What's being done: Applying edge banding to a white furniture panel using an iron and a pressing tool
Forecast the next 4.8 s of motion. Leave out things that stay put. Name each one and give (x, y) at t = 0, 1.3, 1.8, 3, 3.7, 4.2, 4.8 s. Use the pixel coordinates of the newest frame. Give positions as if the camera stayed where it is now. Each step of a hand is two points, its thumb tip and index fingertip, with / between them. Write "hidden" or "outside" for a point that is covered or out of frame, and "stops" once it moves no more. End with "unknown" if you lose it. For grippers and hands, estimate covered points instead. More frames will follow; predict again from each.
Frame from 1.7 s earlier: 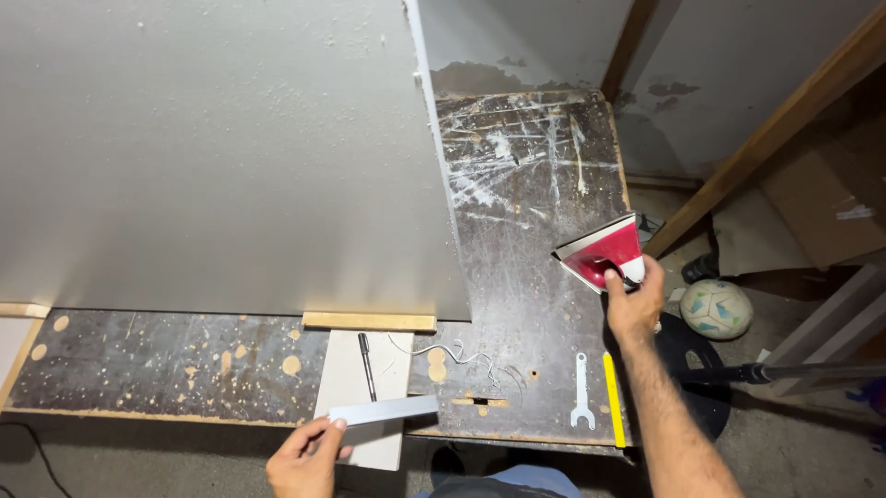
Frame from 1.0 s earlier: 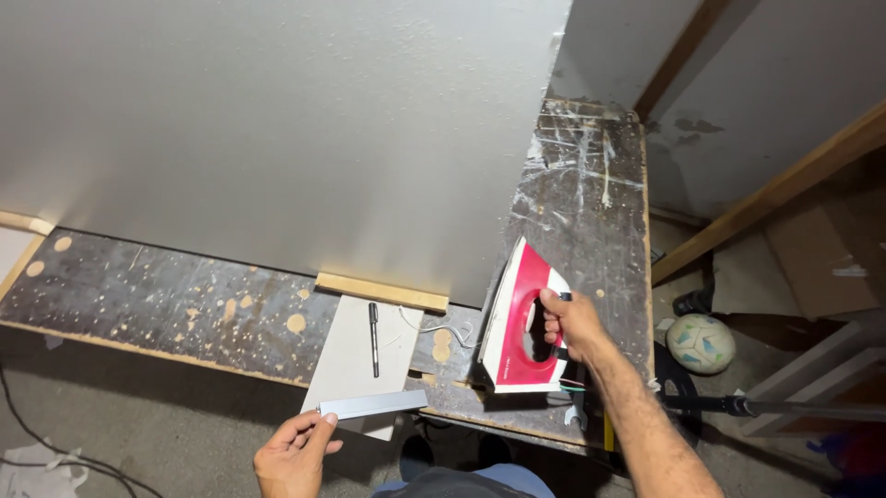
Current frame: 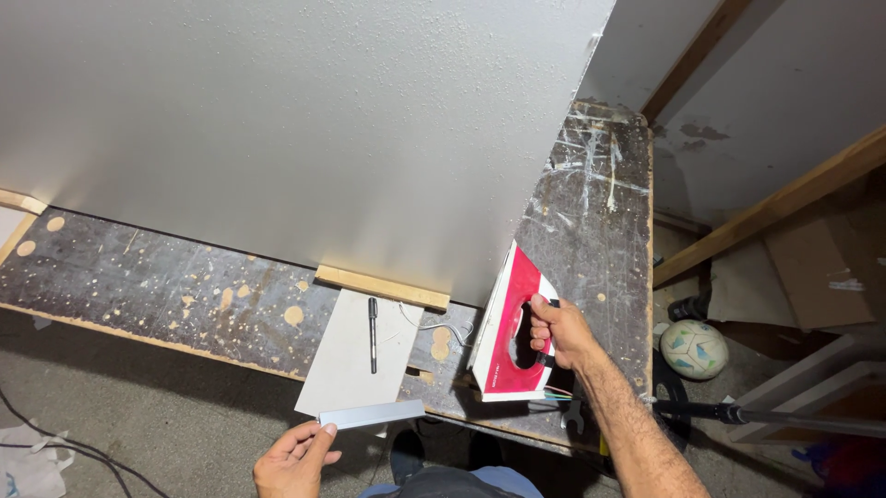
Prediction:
red and white clothes iron: (515, 329) (524, 319) (530, 316) (607, 338) (641, 412) (619, 413) (614, 413)
short aluminium profile bar: (371, 414) (390, 407) (396, 409) (448, 403) (499, 314) (500, 294) (498, 304)
left hand: (328, 426)/(322, 424) (349, 415)/(343, 416) (356, 416)/(350, 418) (411, 421)/(392, 415) (510, 352)/(491, 336) (510, 313)/(502, 327) (503, 324)/(500, 334)
right hand: (531, 297)/(542, 309) (544, 284)/(558, 297) (551, 278)/(570, 293) (637, 324)/(634, 324) (672, 391)/(676, 400) (648, 392)/(652, 398) (642, 392)/(644, 395)

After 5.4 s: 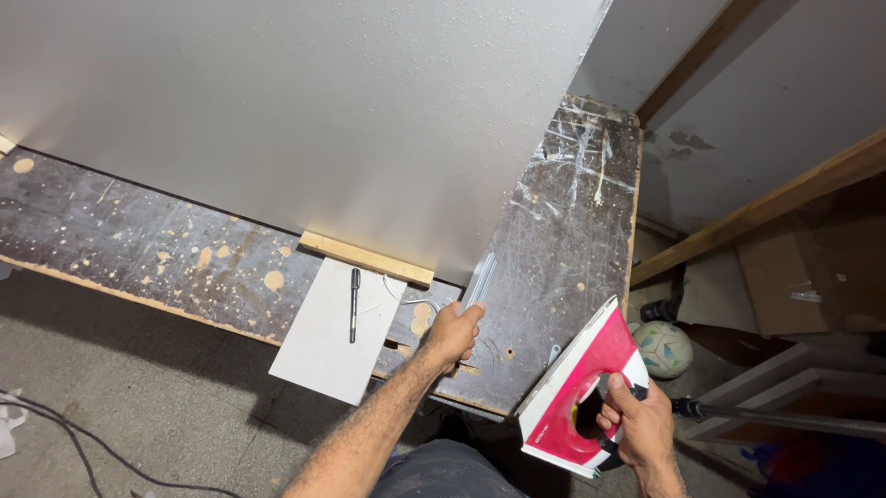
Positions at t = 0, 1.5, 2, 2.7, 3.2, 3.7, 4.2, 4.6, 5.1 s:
red and white clothes iron: (584, 393) (498, 306) (508, 292) (516, 362) (529, 380) (577, 384) (608, 272) (606, 283) (607, 283)
short aluminium profile bar: (476, 288) (302, 356) (313, 344) (503, 249) (486, 264) (472, 289) (451, 328) (455, 341) (457, 357)
left hand: (481, 303)/(477, 313) (322, 383)/(324, 391) (331, 372)/(331, 382) (500, 283)/(492, 290) (491, 288)/(485, 301) (477, 309)/(463, 312) (458, 351)/(448, 356) (460, 369)/(454, 364) (444, 360)/(470, 390)
right hand: (612, 374)/(617, 382) (528, 271)/(539, 290) (535, 263)/(546, 274) (534, 330)/(545, 339) (550, 352)/(560, 360) (601, 364)/(604, 366) (613, 278)/(635, 275) (607, 296)/(627, 290) (578, 367)/(572, 354)

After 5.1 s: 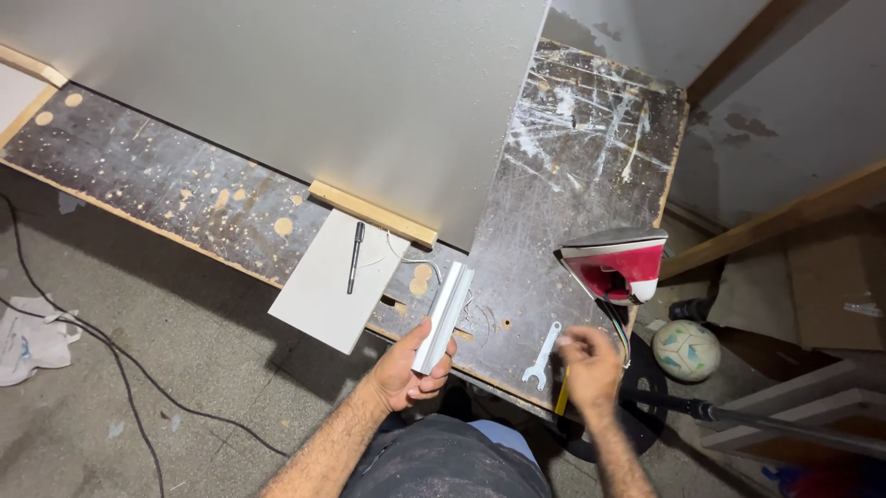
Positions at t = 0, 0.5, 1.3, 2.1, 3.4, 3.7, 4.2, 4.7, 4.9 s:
short aluminium profile bar: (443, 318) (470, 333) (481, 233) (471, 229) (467, 243) (463, 239) (446, 242) (408, 249) (389, 265)
left hand: (429, 319)/(452, 351) (461, 352)/(449, 321) (465, 220)/(458, 213) (454, 216)/(446, 209) (454, 233)/(443, 227) (446, 228)/(435, 221) (435, 234)/(424, 226) (388, 248)/(377, 241) (359, 257)/(354, 254)
right hand: (572, 345)/(567, 331) (483, 352)/(484, 325) (508, 259)/(518, 257) (492, 259)/(502, 258) (484, 266)/(493, 269) (484, 265)/(489, 268) (474, 263)/(473, 267) (564, 308)/(570, 307) (608, 302)/(652, 298)

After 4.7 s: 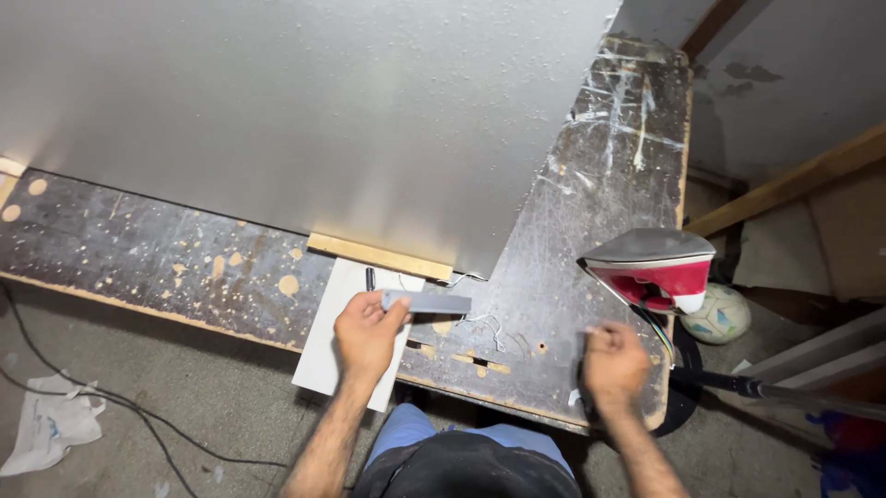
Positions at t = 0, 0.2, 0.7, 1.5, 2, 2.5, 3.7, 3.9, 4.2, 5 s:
red and white clothes iron: (651, 270) (647, 271) (633, 258) (515, 331) (504, 329) (505, 326) (515, 323) (547, 311) (631, 243) (633, 262)
short aluminium profile bar: (425, 303) (406, 319) (432, 365) (396, 406) (384, 438) (390, 441) (392, 442) (385, 435) (383, 446) (442, 410)
left hand: (404, 307)/(390, 299) (374, 319)/(367, 315) (457, 319)/(450, 294) (433, 354)/(428, 331) (370, 385)/(371, 374) (375, 387)/(380, 383) (382, 388)/(386, 387) (385, 378)/(388, 374) (380, 392)/(382, 386) (428, 355)/(432, 337)
right hand: (597, 325)/(602, 321) (643, 309)/(688, 298) (650, 290)/(661, 283) (551, 302)/(529, 312) (541, 296)/(526, 312) (544, 295)/(528, 311) (558, 293)/(539, 309) (588, 289)/(577, 303) (620, 276)/(642, 266) (436, 413)/(428, 393)

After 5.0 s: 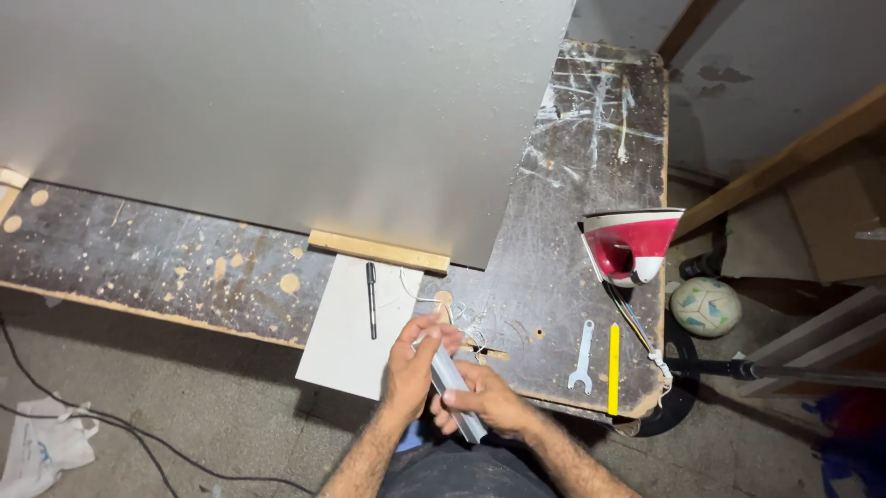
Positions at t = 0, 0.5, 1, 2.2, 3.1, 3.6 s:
short aluminium profile bar: (450, 387) (483, 281) (486, 290) (516, 293) (568, 205) (566, 165)
left hand: (435, 334)/(438, 318) (397, 394)/(402, 387) (391, 392)/(397, 386) (208, 13)/outside (546, 7)/outside outside
right hand: (444, 389)/(436, 374) (474, 278)/(510, 244) (476, 293)/(499, 263) (511, 305)/(527, 264) (596, 201)/(543, 165) (590, 181)/(546, 166)

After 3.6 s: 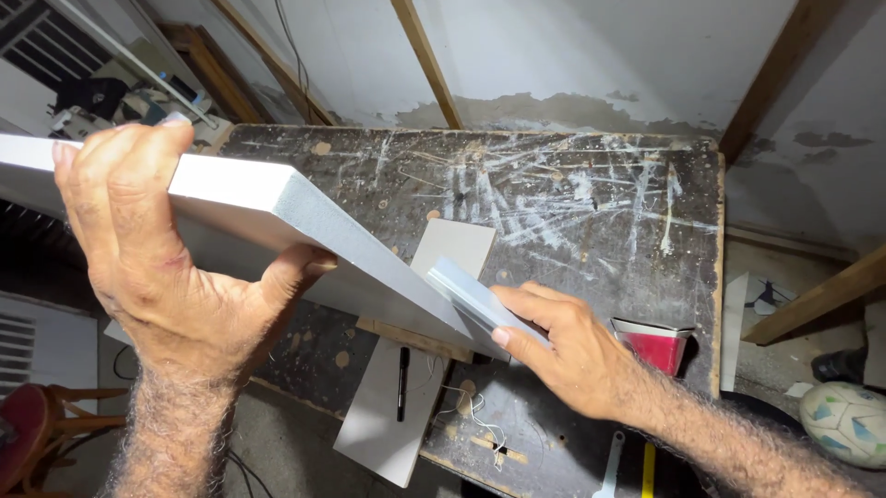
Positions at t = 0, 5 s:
short aluminium profile bar: (487, 308) (468, 316)
right hand: (500, 327)/(478, 305) (497, 349)/(478, 314)

